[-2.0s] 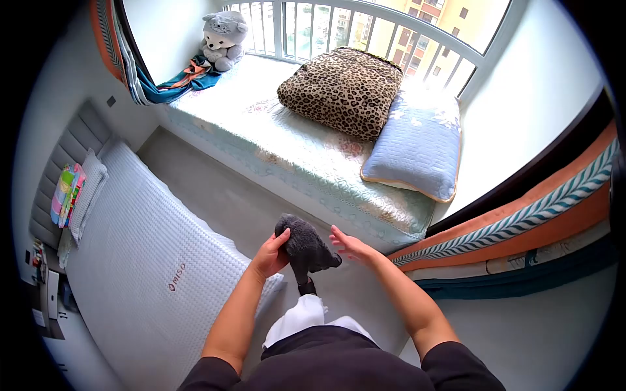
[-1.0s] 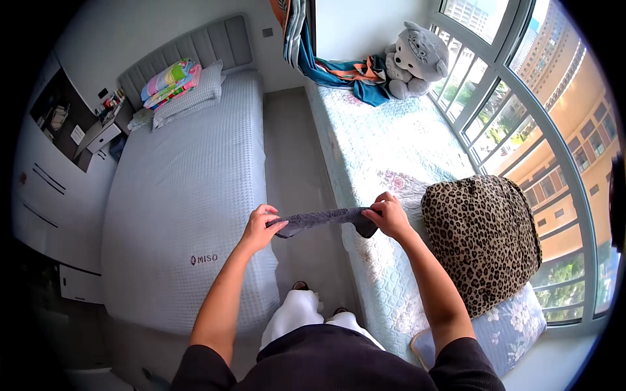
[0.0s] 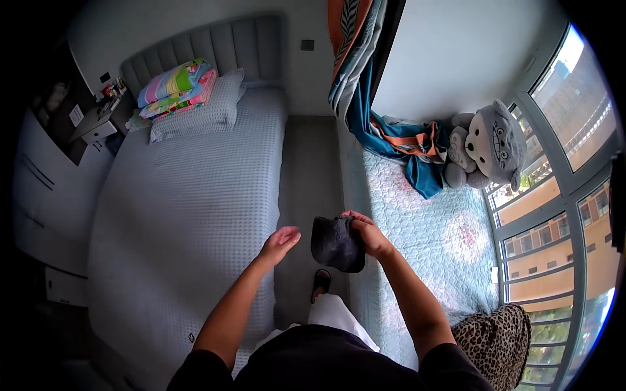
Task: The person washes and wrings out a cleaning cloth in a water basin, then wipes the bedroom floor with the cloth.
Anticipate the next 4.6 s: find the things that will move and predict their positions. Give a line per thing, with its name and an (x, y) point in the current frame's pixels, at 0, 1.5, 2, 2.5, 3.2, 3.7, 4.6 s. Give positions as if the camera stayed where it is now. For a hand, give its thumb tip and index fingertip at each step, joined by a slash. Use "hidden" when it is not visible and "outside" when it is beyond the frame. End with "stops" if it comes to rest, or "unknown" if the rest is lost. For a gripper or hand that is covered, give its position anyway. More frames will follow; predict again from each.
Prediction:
gray and yellow cleaning cloth: (337, 243) (303, 129) (307, 126) (305, 127) (316, 146) (321, 135) (324, 128)
left hand: (296, 234)/(298, 232) (297, 130)/(296, 134) (309, 129)/(311, 132) (296, 129)/(299, 132) (306, 154)/(300, 151) (297, 151)/(293, 143) (297, 148)/(293, 140)
right hand: (350, 226)/(340, 217) (308, 123)/(309, 126) (310, 122)/(311, 125) (315, 121)/(313, 124) (313, 151)/(319, 143) (315, 136)/(319, 132) (320, 131)/(323, 125)

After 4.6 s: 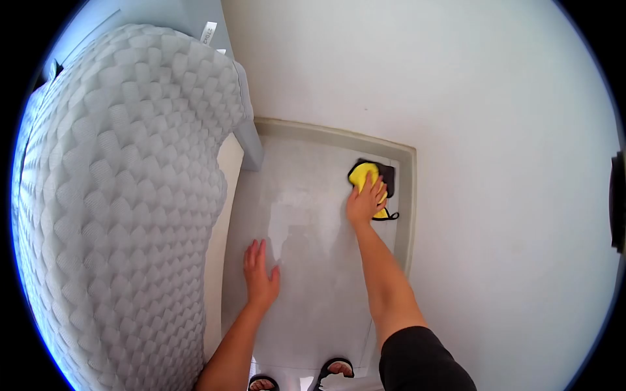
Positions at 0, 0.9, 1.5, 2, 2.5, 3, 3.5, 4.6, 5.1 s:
gray and yellow cleaning cloth: (372, 182) (343, 180) (379, 187) (364, 284) (306, 296) (254, 266) (284, 314) (318, 292) (337, 338)
left hand: (276, 268)/(263, 241) (268, 275)/(264, 252) (284, 277)/(281, 253) (282, 282)/(278, 260) (263, 288)/(261, 267) (251, 313)/(240, 293) (262, 351)/(255, 333) (268, 332)/(263, 314) (283, 333)/(281, 315)
right hand: (355, 189)/(371, 172) (346, 202)/(332, 181) (383, 211)/(371, 183) (359, 299)/(357, 273) (320, 301)/(297, 295) (263, 291)/(240, 278) (301, 315)/(290, 306) (316, 305)/(305, 290) (331, 344)/(328, 332)

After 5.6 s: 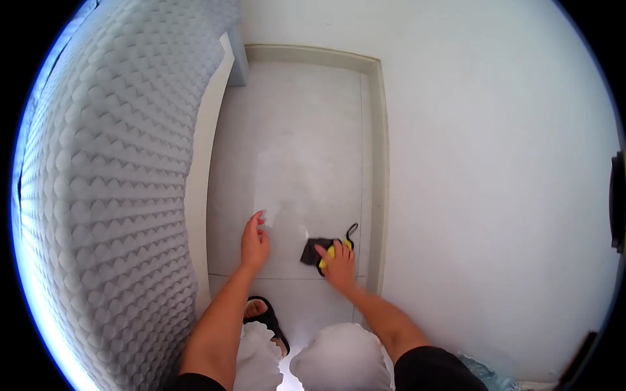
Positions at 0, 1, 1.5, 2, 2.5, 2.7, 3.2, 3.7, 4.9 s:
gray and yellow cleaning cloth: (325, 253) (285, 251) (262, 250) (285, 267) (318, 252) (314, 220) (326, 227) (330, 167) (336, 192)
left hand: (262, 232)/(260, 212) (241, 252)/(237, 240) (234, 255)/(226, 246) (238, 250)/(231, 240) (260, 237)/(255, 227) (270, 235)/(265, 225) (264, 227)/(257, 215) (260, 228)/(252, 217) (273, 223)/(269, 212)
right hand: (324, 267)/(316, 244) (298, 266)/(278, 258) (272, 263)/(253, 258) (293, 278)/(275, 276) (319, 269)/(307, 249) (320, 231)/(303, 218) (334, 238)/(320, 220) (329, 184)/(321, 165) (343, 202)/(331, 193)

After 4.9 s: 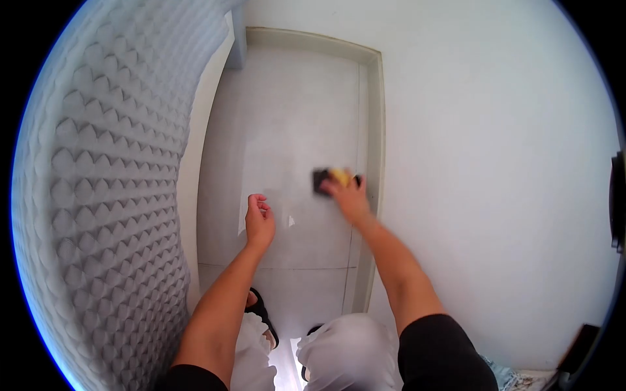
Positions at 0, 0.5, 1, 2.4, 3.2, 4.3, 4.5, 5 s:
gray and yellow cleaning cloth: (332, 181) (338, 258) (325, 275) (290, 251) (271, 327) (320, 330) (340, 258) (339, 325)
left hand: (267, 210)/(263, 199) (277, 264)/(274, 255) (279, 273)/(279, 265) (234, 308)/(234, 303) (232, 316)/(227, 311) (267, 307)/(266, 305) (282, 312)/(280, 309) (295, 323)/(295, 320)
right hand: (338, 191)/(326, 182) (342, 275)/(336, 260) (330, 288)/(323, 275) (302, 261)/(286, 248) (280, 333)/(267, 336) (327, 337)/(317, 337) (347, 263)/(337, 256) (350, 336)/(336, 325)

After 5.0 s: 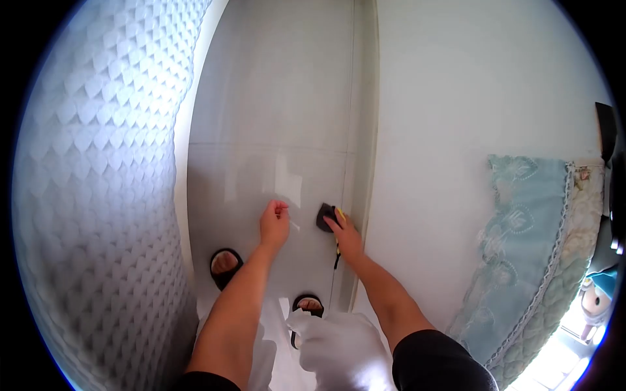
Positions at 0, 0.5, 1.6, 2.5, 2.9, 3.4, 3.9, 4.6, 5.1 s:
gray and yellow cleaning cloth: (330, 219) (324, 169) (323, 211) (311, 240) (274, 281) (258, 261) (249, 272) (250, 242) (285, 273)
left hand: (284, 210)/(284, 207) (270, 212)/(274, 210) (284, 264)/(281, 257) (264, 274)/(266, 267) (241, 260)/(240, 255) (238, 269)/(233, 263) (226, 274)/(215, 270) (228, 273)/(222, 267) (246, 268)/(240, 262)
right hand: (342, 234)/(326, 218) (328, 181)/(326, 161) (329, 229)/(322, 210) (322, 250)/(309, 238) (286, 278)/(271, 279) (273, 259)/(256, 262) (253, 271)/(242, 276) (258, 244)/(245, 246) (296, 273)/(286, 276)

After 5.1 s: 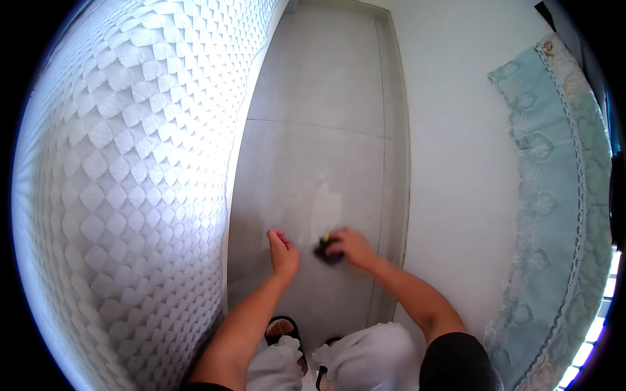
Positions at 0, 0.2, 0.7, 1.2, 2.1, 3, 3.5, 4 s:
gray and yellow cleaning cloth: (329, 249) (313, 163) (338, 237) (347, 266) (374, 214) (362, 270) (342, 288) (329, 274)
left hand: (287, 242)/(280, 233) (289, 247)/(283, 239) (283, 242)/(276, 234) (299, 239)/(292, 231) (311, 273)/(305, 265) (309, 312)/(307, 301) (271, 307)/(270, 296) (286, 313)/(292, 297)
right hand: (340, 251)/(329, 253) (326, 175)/(312, 164) (352, 240)/(337, 239) (359, 267)/(350, 268) (379, 227)/(376, 208) (345, 284)/(364, 266) (351, 298)/(352, 281) (337, 289)/(330, 273)

